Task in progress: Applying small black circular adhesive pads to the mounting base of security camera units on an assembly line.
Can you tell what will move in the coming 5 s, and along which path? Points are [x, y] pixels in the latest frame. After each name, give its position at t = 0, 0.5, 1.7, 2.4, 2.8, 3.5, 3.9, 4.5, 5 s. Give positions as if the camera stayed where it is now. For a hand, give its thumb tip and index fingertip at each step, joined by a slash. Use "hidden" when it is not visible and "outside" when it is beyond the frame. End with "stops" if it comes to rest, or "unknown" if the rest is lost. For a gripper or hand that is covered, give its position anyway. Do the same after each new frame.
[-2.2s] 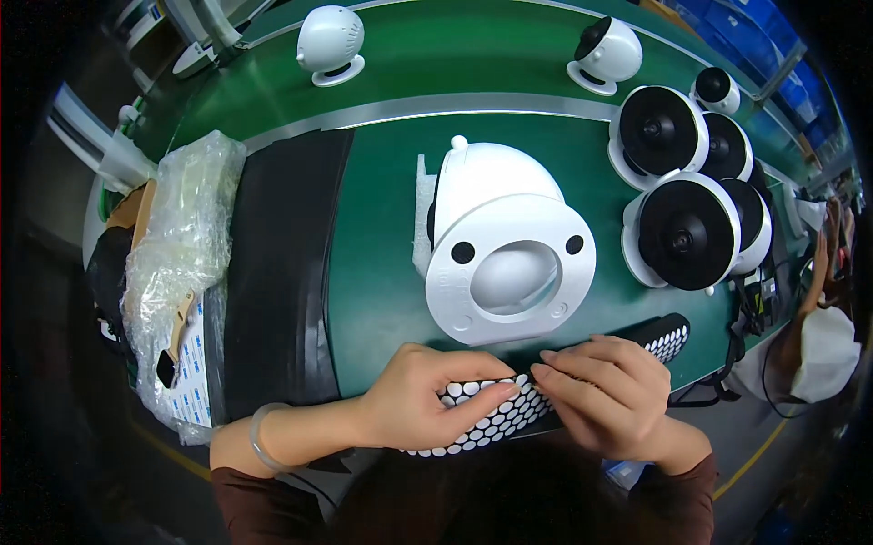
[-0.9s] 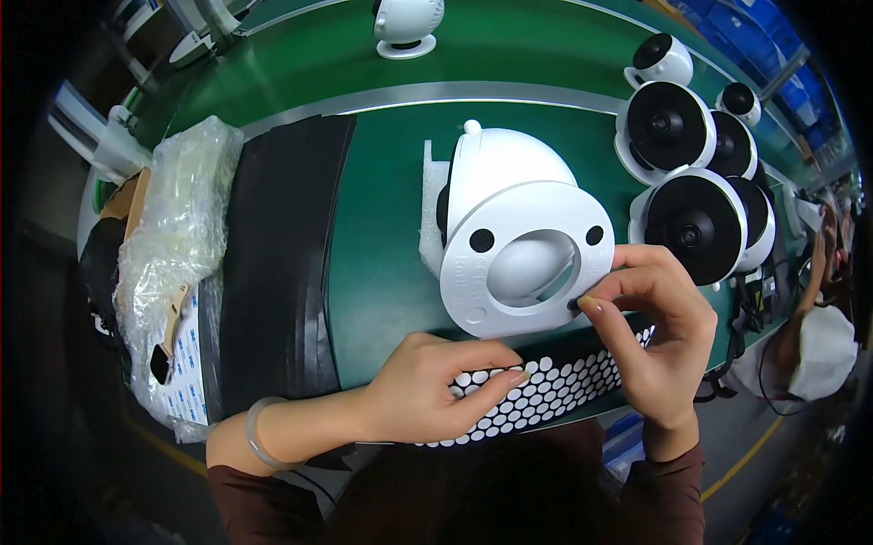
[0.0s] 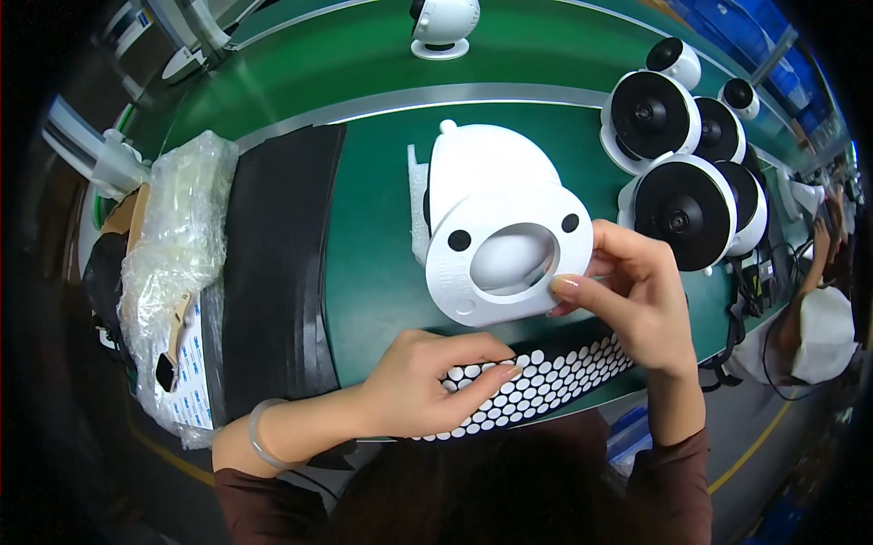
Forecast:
black and white adhesive pad sheet: [535, 384] [538, 390] [537, 383] [537, 372] [509, 377] [509, 376] [496, 401] stops
small black round pad: hidden hidden hidden [584, 323] [487, 311] [485, 307] [500, 319] [493, 322] [498, 331]
left hand: [509, 373]/[507, 363] [502, 375]/[510, 359] [469, 361]/[471, 356] [508, 373]/[501, 352] [497, 361]/[468, 299] [501, 363]/[477, 298] [491, 350]/[493, 319] [474, 342]/[481, 315] [475, 346]/[478, 328]
right hand: [560, 286]/[551, 256] [560, 372]/[558, 346] [544, 363]/[543, 355] [588, 328]/[595, 313] [515, 312]/[516, 297] [523, 305]/[529, 288] [526, 327]/[522, 307] [514, 341]/[515, 314] [510, 347]/[522, 313]

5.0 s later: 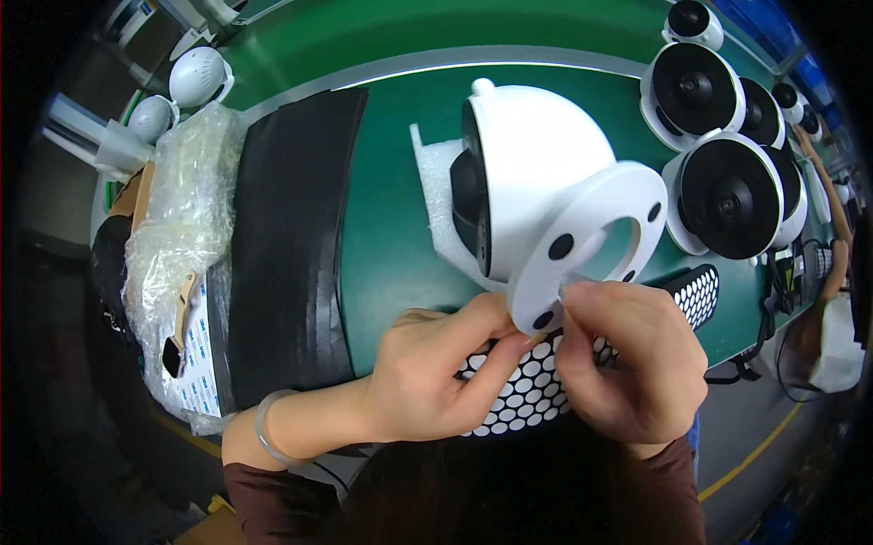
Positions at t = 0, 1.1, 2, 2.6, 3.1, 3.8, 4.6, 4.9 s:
white camera unit with ring base: [559, 202] [554, 196] [555, 198] [555, 198] [557, 198] [557, 195] outside outside
black and white adhesive pad sheet: [532, 386] [532, 386] [532, 386] [532, 386] [552, 371] [541, 374] [576, 362] [565, 351]
small black round pad: [543, 320] [542, 307] [553, 337] [569, 381] [555, 300] [538, 309] hidden hidden
left hand: [513, 334]/[518, 313] [514, 333]/[517, 302] [525, 377]/[553, 328] [536, 394]/[548, 379] [517, 331]/[494, 312] [516, 330]/[521, 299] [530, 346]/[525, 304] [537, 356]/[536, 328]
right hand: [554, 337]/[576, 302] [554, 325]/[571, 302] [565, 367]/[584, 341] [584, 378]/[576, 362] [583, 304]/[585, 295] [558, 305]/[571, 295] [630, 28]/[604, 5] outside

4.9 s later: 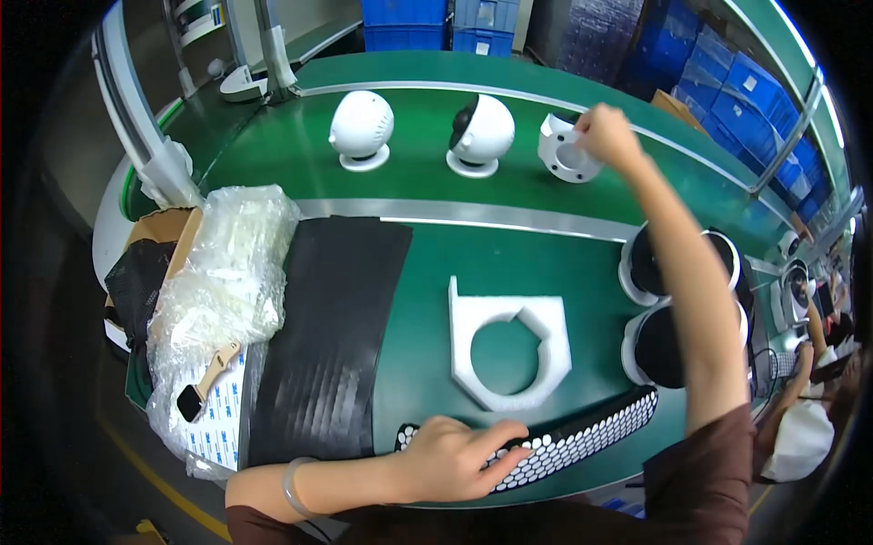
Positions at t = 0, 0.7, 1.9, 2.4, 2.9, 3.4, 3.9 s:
white camera unit with ring base: [569, 147] [662, 187] stops
white camera unit with ring base: [480, 134] [515, 133] [548, 312] [554, 320] stops
black and white adhesive pad sheet: [543, 452] [539, 446] [536, 434] [532, 436] [531, 438] [526, 457] [526, 456]
left hand: [521, 455]/[524, 437] [511, 454]/[488, 453] [509, 426]/[493, 412] [502, 432]/[501, 422] [501, 435]/[503, 420] [510, 440]/[512, 431] [513, 437]/[513, 431]
right hand: [592, 143]/[586, 138] [523, 170]/[542, 112] [533, 256]/[530, 239] [579, 371]/[576, 301] [546, 434]/[547, 421] stops

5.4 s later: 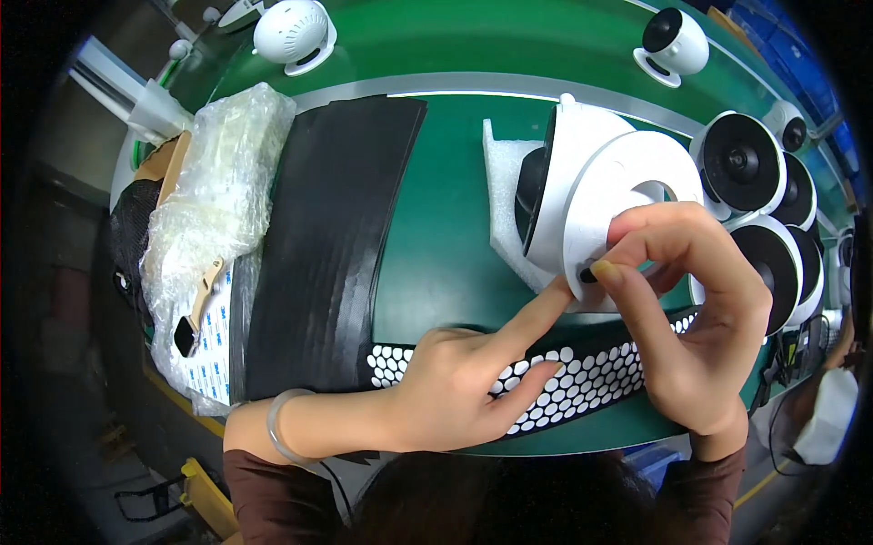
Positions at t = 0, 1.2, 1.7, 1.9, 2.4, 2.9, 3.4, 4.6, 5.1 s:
white camera unit with ring base: [607, 198] [604, 214] [604, 214] [604, 214] [604, 214] [603, 216] [603, 218] [613, 217] [613, 217]
white camera unit with ring base: [293, 34] [293, 34] [293, 34] [293, 34] [293, 34] [293, 34] [293, 34] [562, 16] hidden
black and white adhesive pad sheet: [552, 387] [562, 406] [556, 407] [556, 403] [554, 381] [571, 376] [569, 375] [559, 375] [576, 362]
small black round pad: [588, 274] [559, 276] stops
small black round pad: hidden hidden hidden [574, 365] [620, 326] [665, 280] stops
left hand: [548, 369]/[560, 276] [545, 390]/[554, 358] [537, 381]/[541, 372] [538, 379]/[541, 369] [533, 368]/[533, 332] [531, 368]/[539, 298] [529, 366]/[543, 296] [529, 379]/[531, 325] [528, 371]/[536, 341]
right hand: [616, 274]/[622, 261] [603, 387]/[603, 358] [593, 392]/[589, 362] [591, 379]/[592, 361] [652, 372]/[659, 365] [669, 282]/[673, 274] [668, 284]/[673, 276] [531, 41]/outside unknown

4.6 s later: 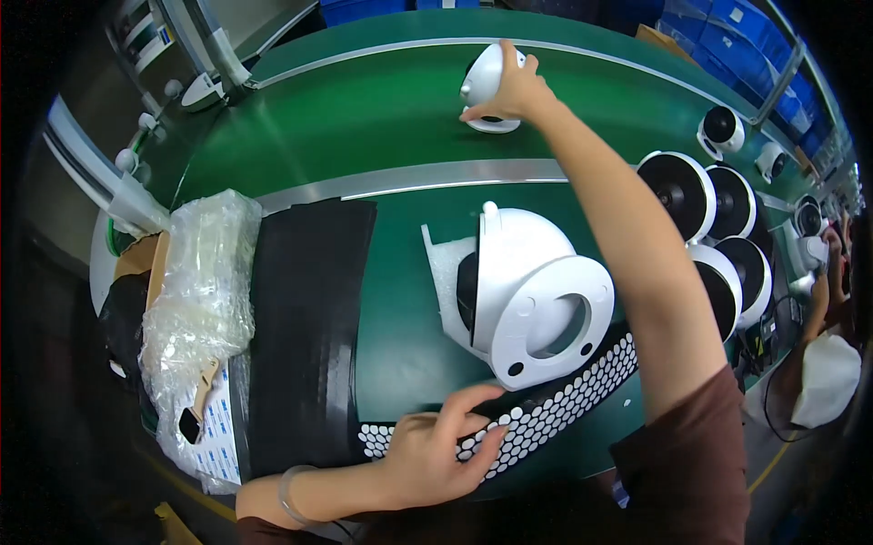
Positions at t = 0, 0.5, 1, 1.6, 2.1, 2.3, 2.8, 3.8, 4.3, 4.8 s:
white camera unit with ring base: [494, 87] [830, 317] [748, 365] [738, 383] stops
black and white adhesive pad sheet: [518, 425] [534, 411] [553, 426] [558, 472] [537, 452] [536, 446] [526, 446] [526, 444] [536, 431] [533, 430]
small black round pad: hidden hidden hidden hidden hidden hidden hidden [535, 412] [600, 275] [591, 283]
left hand: [495, 432]/[487, 390] [493, 425]/[496, 400] [513, 430]/[538, 398] [535, 462]/[536, 449] [539, 439]/[535, 430] [537, 437]/[538, 425] [527, 433]/[530, 422] [521, 423]/[522, 422] [513, 422]/[517, 416] [521, 423]/[519, 421]
right hand: [467, 120]/[503, 41] [815, 395]/[856, 245] [736, 409]/[775, 333] [670, 453]/[679, 429] [589, 420]/[588, 400] [566, 430]/[562, 414] [554, 435]/[552, 417] [556, 420]/[561, 414] [623, 288]/[618, 279] [610, 288]/[608, 281]

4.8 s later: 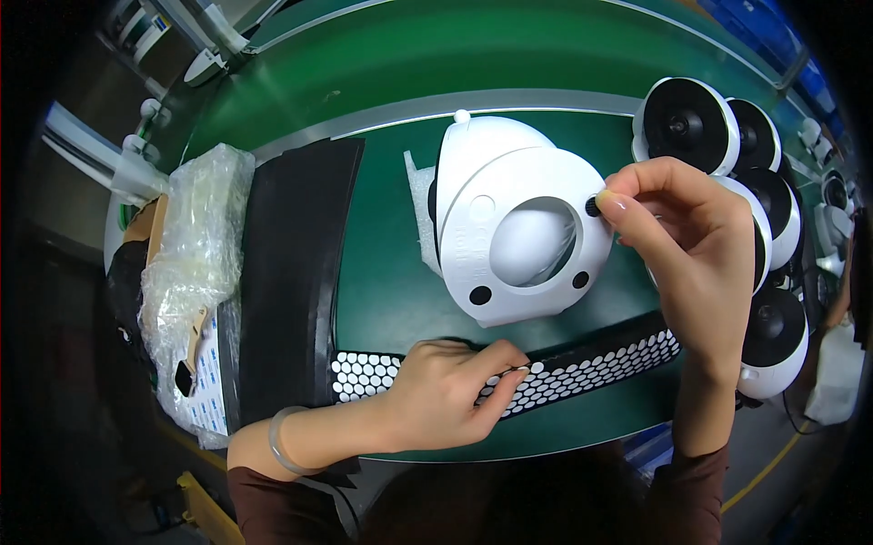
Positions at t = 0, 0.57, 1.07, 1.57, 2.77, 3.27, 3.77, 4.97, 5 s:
black and white adhesive pad sheet: [529, 383] [529, 385] [527, 385] [528, 386] [522, 405] [522, 406] [529, 393] [525, 398] [525, 398]
small black round pad: hidden hidden hidden hidden hidden [538, 368] [502, 213] [490, 210] [490, 210]
right hand: [608, 199]/[607, 193] [604, 201]/[607, 197] [603, 214]/[604, 208] [603, 216]/[607, 209] [566, 382]/[557, 358] [562, 371]/[562, 357] [544, 205]/[548, 192] [515, 196]/[524, 184] [516, 196]/[525, 185]

